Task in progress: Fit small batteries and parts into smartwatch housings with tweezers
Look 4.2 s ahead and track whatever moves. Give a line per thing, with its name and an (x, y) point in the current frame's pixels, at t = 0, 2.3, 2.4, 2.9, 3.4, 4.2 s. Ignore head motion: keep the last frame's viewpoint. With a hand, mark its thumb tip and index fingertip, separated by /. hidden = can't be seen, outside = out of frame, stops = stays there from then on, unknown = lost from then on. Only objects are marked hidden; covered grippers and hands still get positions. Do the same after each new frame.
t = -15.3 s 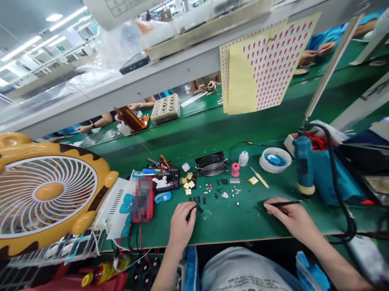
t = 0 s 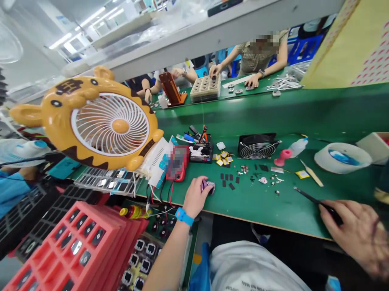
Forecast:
black tweezers: (318, 203) (320, 203) (319, 200) (323, 196) (323, 192) (330, 192)
purple smartwatch housing: (210, 187) (223, 205) (234, 203) (232, 201) (235, 201) (270, 220)
purple smartwatch housing: hidden (212, 185) (212, 185) (210, 180) (212, 174) (212, 174)
left hand: (207, 186)/(206, 179) (221, 205)/(225, 198) (234, 204)/(239, 198) (207, 181)/(209, 174) (238, 203)/(243, 198) (278, 232)/(265, 211)
right hand: (322, 206)/(316, 206) (321, 197)/(311, 205) (322, 202)/(314, 206) (322, 198)/(314, 200) (321, 196)/(319, 199) (287, 205)/(274, 214)

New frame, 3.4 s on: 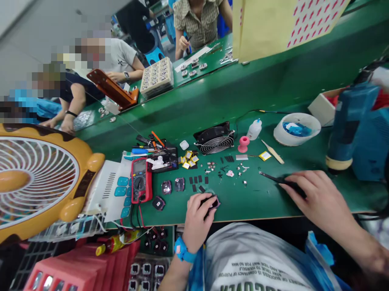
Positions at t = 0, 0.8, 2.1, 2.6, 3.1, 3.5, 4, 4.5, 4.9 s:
black tweezers: (281, 181) (286, 183) (286, 183) (282, 185) (264, 198) (257, 201) (261, 200) (265, 210) (264, 212)
purple smartwatch housing: (212, 203) (238, 225) (236, 215) (234, 209) (238, 210) (237, 210) (237, 210) (232, 207) (232, 207)
left hand: (212, 207)/(217, 200) (247, 239)/(234, 216) (236, 218)/(239, 208) (229, 214)/(236, 209) (234, 216)/(242, 214) (236, 217)/(240, 218) (236, 216)/(238, 219) (212, 204)/(207, 199) (159, 212)/(161, 202)
right hand: (282, 182)/(282, 183) (246, 216)/(239, 222) (252, 197)/(250, 203) (278, 187)/(278, 191) (244, 199)/(245, 204) (238, 203)/(237, 212) (241, 201)/(239, 207) (247, 207)/(245, 212) (242, 208)/(241, 213)

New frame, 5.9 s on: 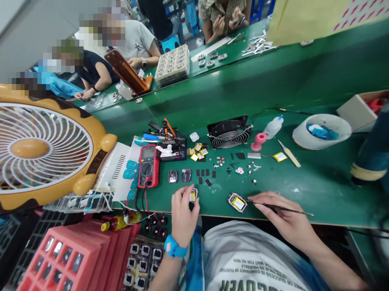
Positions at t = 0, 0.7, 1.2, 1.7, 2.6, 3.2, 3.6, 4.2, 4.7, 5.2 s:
black tweezers: (280, 208) (282, 207) (282, 221) (273, 227) (281, 241) (283, 226) (278, 236) (276, 231) (290, 215) (292, 224)
purple smartwatch housing: (193, 196) (181, 192) (184, 193) stops
left hand: (193, 198)/(194, 185) (186, 194)/(182, 189) (240, 204)/(249, 196) (241, 203)/(248, 198) (235, 200)/(246, 198) (230, 196)/(241, 191) (237, 207)/(245, 197) (238, 208)/(241, 207) (236, 207)/(242, 206) (243, 188)/(250, 190)
right hand: (254, 201)/(250, 207) (255, 201)/(250, 205) (255, 213)/(249, 216) (256, 227)/(242, 222) (259, 227)/(249, 213) (254, 211)/(247, 216) (256, 219)/(242, 214) (252, 217)/(242, 213) (262, 205)/(256, 209) (260, 211)/(254, 214)

